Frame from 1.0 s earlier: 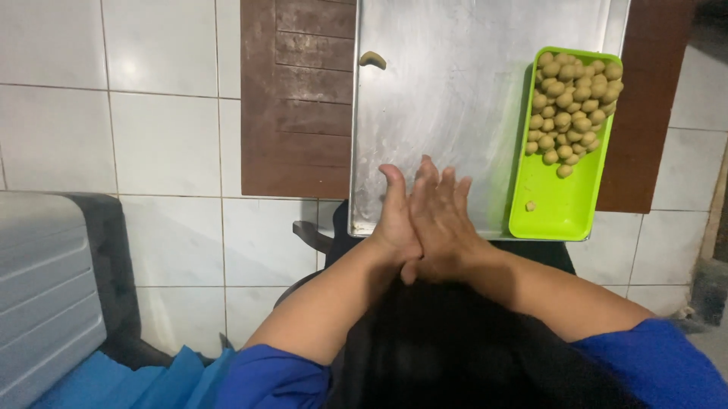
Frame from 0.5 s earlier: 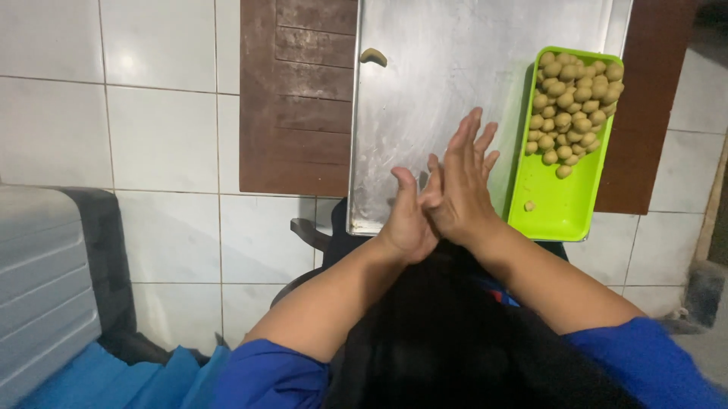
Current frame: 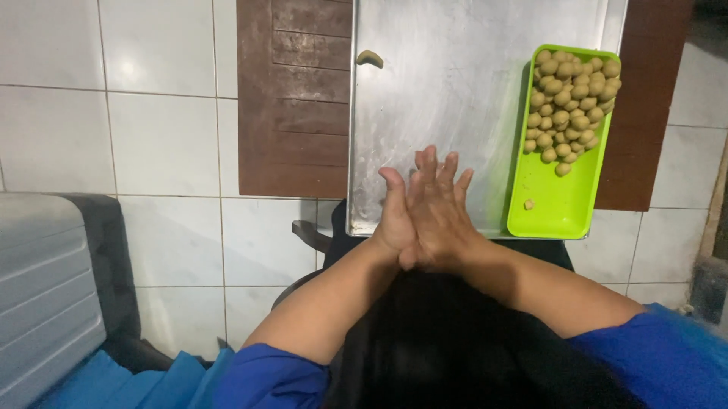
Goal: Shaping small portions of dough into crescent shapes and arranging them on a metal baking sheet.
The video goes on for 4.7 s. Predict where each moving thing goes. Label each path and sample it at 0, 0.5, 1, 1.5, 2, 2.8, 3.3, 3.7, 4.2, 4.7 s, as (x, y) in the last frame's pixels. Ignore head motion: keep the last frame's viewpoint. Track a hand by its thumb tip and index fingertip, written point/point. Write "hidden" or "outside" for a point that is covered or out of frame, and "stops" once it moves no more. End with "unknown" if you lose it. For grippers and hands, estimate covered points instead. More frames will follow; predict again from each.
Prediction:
small tan dough piece: hidden hidden (422, 205) (415, 167) (409, 138) (364, 86) stops
left hand: (377, 159)/(443, 144) (371, 165)/(454, 147) (359, 163)/(434, 143) (446, 178)/(430, 142) (377, 144)/(361, 145) (393, 152)/(373, 155) (398, 157)/(383, 157) (404, 157)/(409, 154) (403, 148)/(427, 147) (376, 146)/(438, 146)
right hand: (394, 262)/(416, 172) (412, 229)/(441, 134) (431, 217)/(444, 174) (430, 212)/(434, 213) (418, 139)/(414, 129) (369, 98)/(376, 80) (387, 118)/(393, 95) (538, 150)/(534, 129) (450, 188)/(458, 175) (379, 298)/(354, 216)

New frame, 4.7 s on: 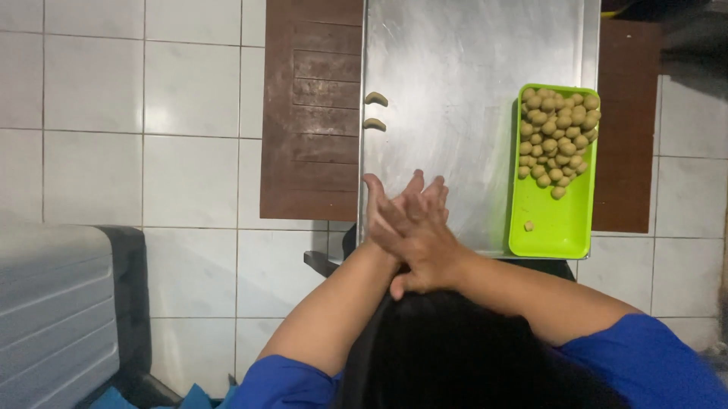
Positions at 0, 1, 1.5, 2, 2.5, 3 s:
left hand: (384, 167)/(439, 166) (372, 171)/(446, 165) (382, 180)/(446, 174) (380, 174)/(447, 166) (399, 178)/(472, 180) (387, 184)/(440, 185)
right hand: (388, 304)/(364, 226) (409, 253)/(429, 167) (400, 250)/(441, 153) (398, 273)/(426, 182) (414, 229)/(459, 145) (395, 288)/(412, 199)

